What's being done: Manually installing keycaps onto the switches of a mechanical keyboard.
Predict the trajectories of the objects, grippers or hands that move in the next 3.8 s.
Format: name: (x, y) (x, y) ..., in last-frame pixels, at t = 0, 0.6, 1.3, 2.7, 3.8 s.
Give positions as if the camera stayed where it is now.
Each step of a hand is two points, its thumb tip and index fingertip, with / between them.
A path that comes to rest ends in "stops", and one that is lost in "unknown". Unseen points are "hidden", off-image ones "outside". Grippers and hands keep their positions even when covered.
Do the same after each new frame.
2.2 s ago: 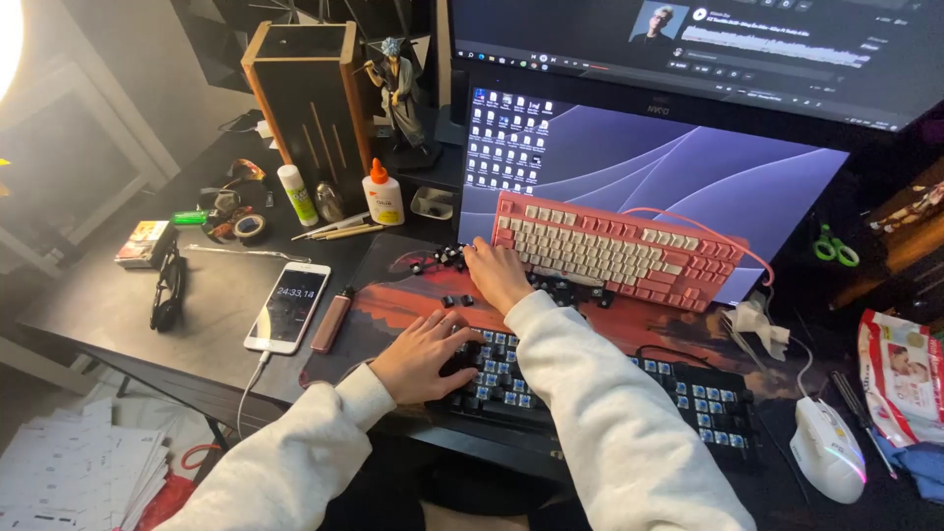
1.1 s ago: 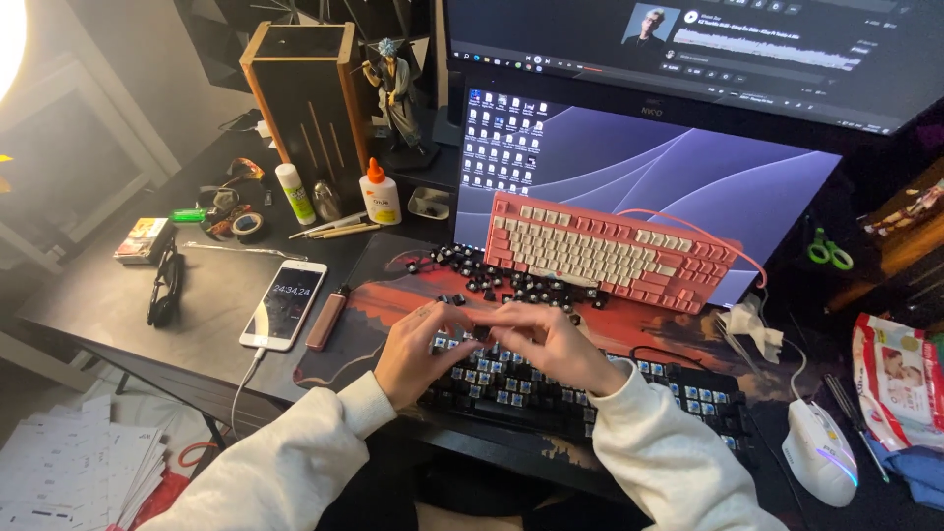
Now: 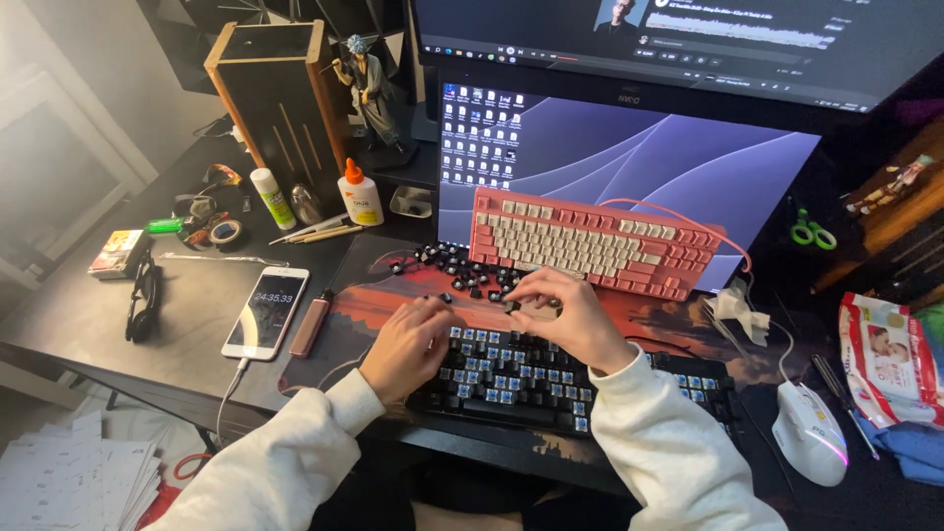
black keycap: (510, 307) (512, 343) (513, 347) (518, 356) (491, 332)
left hand: (446, 331)/(458, 328) (445, 349)/(465, 347) (469, 369)/(496, 356) (451, 340)/(456, 335) (449, 348)/(458, 347)
right hand: (511, 318)/(510, 299) (513, 348)/(511, 343) (521, 352)/(518, 347) (521, 366)/(533, 368) (497, 339)/(499, 331)

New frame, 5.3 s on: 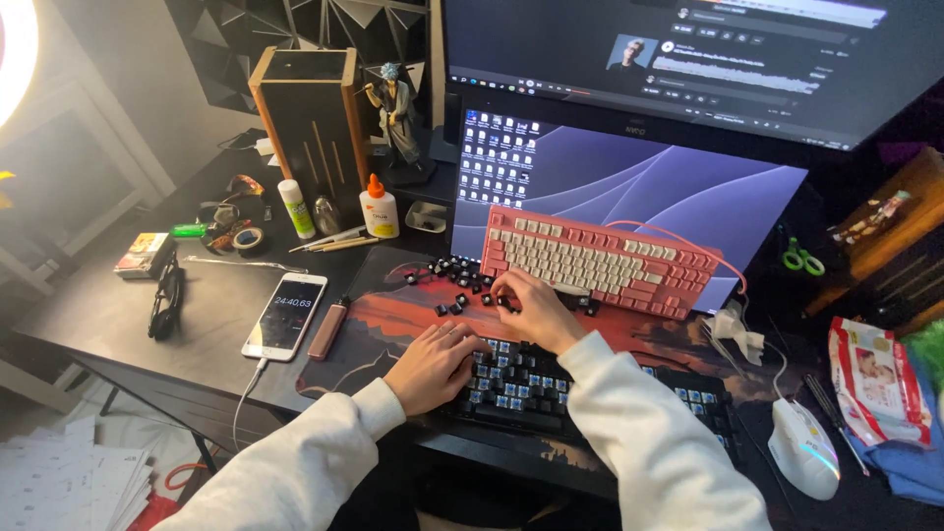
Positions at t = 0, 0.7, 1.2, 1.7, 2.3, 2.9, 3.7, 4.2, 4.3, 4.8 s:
black keycap: (501, 299) (492, 339) (514, 335) (576, 344) (570, 359) (579, 350) (554, 357) (543, 362) (543, 361) (546, 381)
left hand: (470, 356)/(482, 355) (484, 346)/(480, 333) (481, 351)/(479, 347) (479, 364)/(488, 355) (507, 371)/(509, 357) (533, 370)/(537, 354) (518, 353)/(519, 343) (520, 373)/(523, 356) (522, 372)/(525, 356) (541, 390)/(554, 373)
right hand: (496, 309)/(493, 293) (494, 348)/(481, 329) (514, 343)/(508, 330) (581, 348)/(573, 334) (572, 366)/(567, 341) (578, 356)/(575, 336) (559, 365)/(555, 353) (548, 370)/(552, 372) (549, 370)/(556, 373) (555, 391)/(557, 368)

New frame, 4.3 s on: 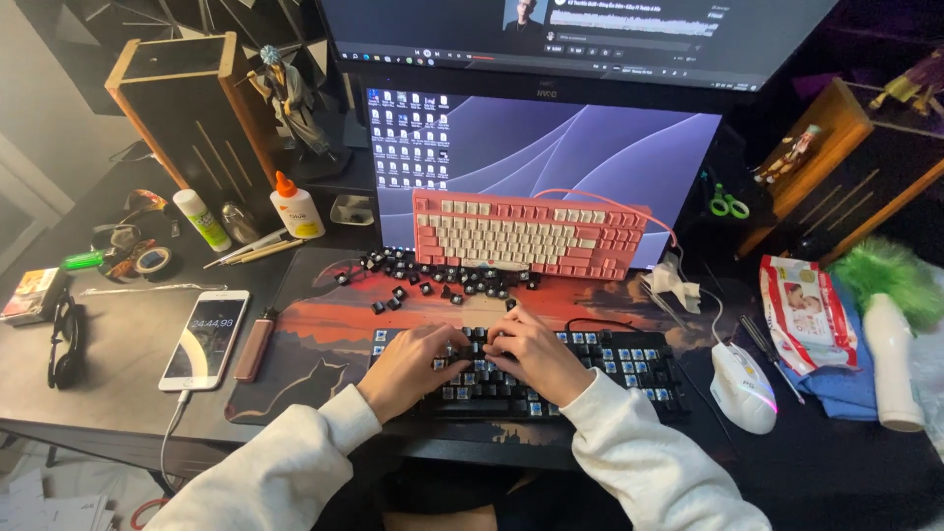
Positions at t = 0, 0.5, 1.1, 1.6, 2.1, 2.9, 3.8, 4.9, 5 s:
black keycap: (482, 348) (484, 369) (673, 382) (663, 386) (649, 380) (662, 388) hidden hidden hidden
left hand: (461, 363)/(463, 346) (481, 379)/(493, 359) (471, 382)/(476, 345) (470, 384)/(477, 346) (470, 383)/(477, 345) (470, 383)/(477, 344) (471, 380)/(478, 343) (479, 415)/(480, 354) (478, 413)/(479, 355)
right hand: (490, 356)/(497, 358) (492, 379)/(492, 356) (676, 393)/(672, 378) (667, 397)/(661, 384) (655, 396)/(659, 375) (671, 399)/(665, 387) (730, 369)/(722, 343) (728, 380)/(733, 348) (729, 382)/(735, 352)

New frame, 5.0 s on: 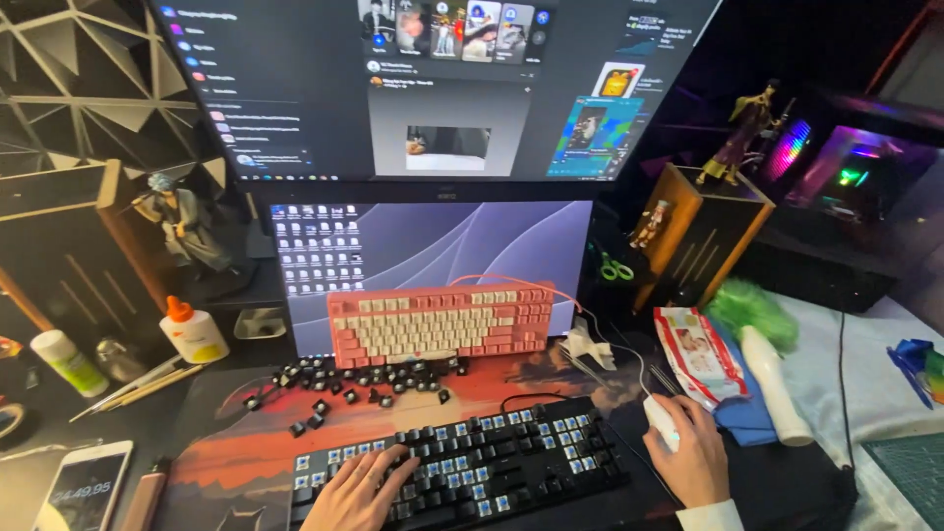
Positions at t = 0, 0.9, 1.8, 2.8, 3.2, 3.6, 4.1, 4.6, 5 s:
white computer mouse: (667, 423) (659, 418) (658, 418) (646, 423) (654, 422) stops
right hand: (655, 430)/(653, 399) (647, 425)/(645, 399) (650, 428)/(646, 397) (639, 434)/(630, 402) (644, 433)/(644, 399) (647, 434)/(660, 408) (644, 437)/(663, 416) (646, 432)/(650, 393) (647, 431)/(651, 393)

